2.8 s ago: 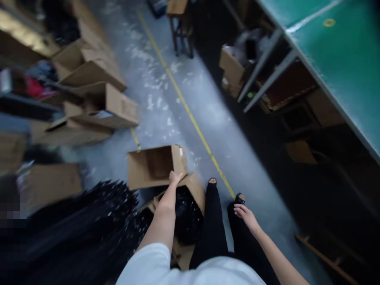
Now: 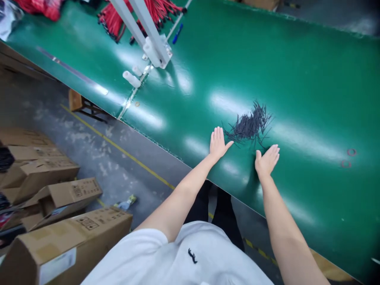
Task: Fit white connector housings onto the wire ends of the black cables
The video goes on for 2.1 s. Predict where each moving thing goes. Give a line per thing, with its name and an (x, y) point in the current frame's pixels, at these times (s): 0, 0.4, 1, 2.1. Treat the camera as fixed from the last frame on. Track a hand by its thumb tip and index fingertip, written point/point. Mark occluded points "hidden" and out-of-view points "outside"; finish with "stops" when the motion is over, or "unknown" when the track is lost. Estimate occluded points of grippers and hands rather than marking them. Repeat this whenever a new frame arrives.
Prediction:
pile of short black ties: (250, 125) (253, 122) (264, 124) (270, 130)
left hand: (231, 142)/(220, 129) (252, 131)/(240, 120) (271, 123)/(260, 115) (209, 154)/(210, 147)
right hand: (255, 151)/(272, 146) (260, 118)/(267, 109) (261, 115)/(255, 113) (262, 185)/(255, 178)

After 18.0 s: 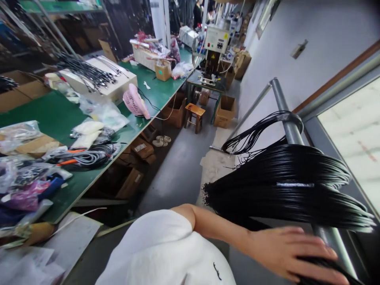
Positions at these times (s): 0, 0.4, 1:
taped bundle of black cables: (318, 268) outside hidden
left hand: (308, 279)/(326, 275) outside unknown

